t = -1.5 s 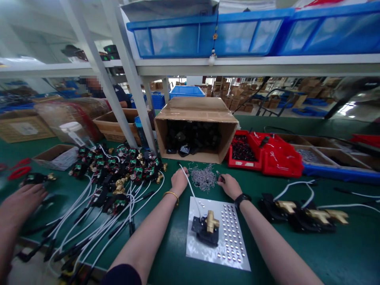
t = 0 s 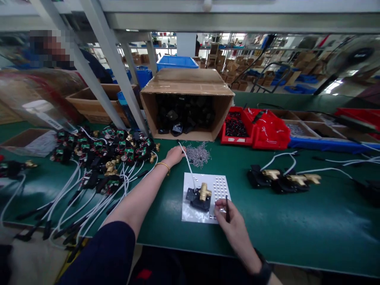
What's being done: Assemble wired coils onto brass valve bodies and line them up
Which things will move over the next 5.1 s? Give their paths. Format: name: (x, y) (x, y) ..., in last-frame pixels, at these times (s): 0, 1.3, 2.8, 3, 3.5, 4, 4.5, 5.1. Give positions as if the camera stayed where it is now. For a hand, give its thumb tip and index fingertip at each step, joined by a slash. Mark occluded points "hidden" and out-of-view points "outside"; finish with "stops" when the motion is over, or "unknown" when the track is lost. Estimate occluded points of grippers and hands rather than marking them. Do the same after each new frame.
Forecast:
brass valve with black coil and white wire: (200, 197) (200, 197) (197, 195) (198, 195) (199, 195) (326, 180) (348, 190) (319, 179)
black tweezers: (227, 209) (211, 211) (205, 206) (206, 207) hidden hidden hidden hidden
brass valve with black coil and white wire: (264, 177) (264, 177) (264, 177) (264, 177) (264, 177) (264, 177) (264, 177) (267, 167)
brass valve with black coil and white wire: (290, 183) (290, 183) (290, 183) (290, 183) (290, 183) (290, 183) (290, 183) (288, 175)
left hand: (187, 154)/(185, 154) (172, 168)/(173, 170) (188, 205)/(190, 205) (188, 205)/(188, 207) (179, 162)/(185, 164) (301, 167)/(293, 138) (270, 191)/(271, 168) (279, 183)/(279, 162)
right hand: (216, 211)/(218, 210) (212, 213)/(208, 211) (203, 209)/(203, 191) (203, 209)/(203, 191) (203, 213)/(202, 191) (318, 187)/(335, 183) (336, 194)/(349, 194) (300, 182)/(323, 176)

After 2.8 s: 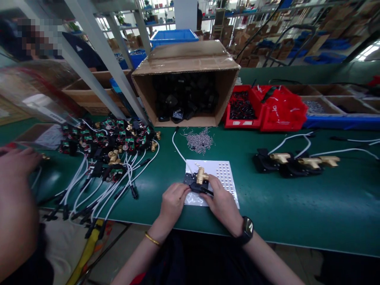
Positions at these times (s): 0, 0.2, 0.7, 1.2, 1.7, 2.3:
brass valve with black coil and white wire: (198, 180) (199, 181) (200, 181) (351, 162) (374, 172) (340, 160)
brass valve with black coil and white wire: (272, 162) (272, 162) (272, 162) (272, 162) (272, 162) (276, 151)
brass valve with black coil and white wire: (302, 167) (302, 167) (302, 167) (302, 167) (302, 167) (301, 158)
left hand: (189, 190)/(192, 190) (189, 190)/(190, 192) (178, 148)/(184, 151) (320, 148)/(313, 113) (278, 175)/(280, 151) (289, 166)/(291, 144)
right hand: (204, 194)/(204, 177) (205, 194)/(205, 177) (204, 198)/(204, 177) (337, 170)/(361, 165) (356, 177)/(374, 177) (314, 165)/(344, 158)

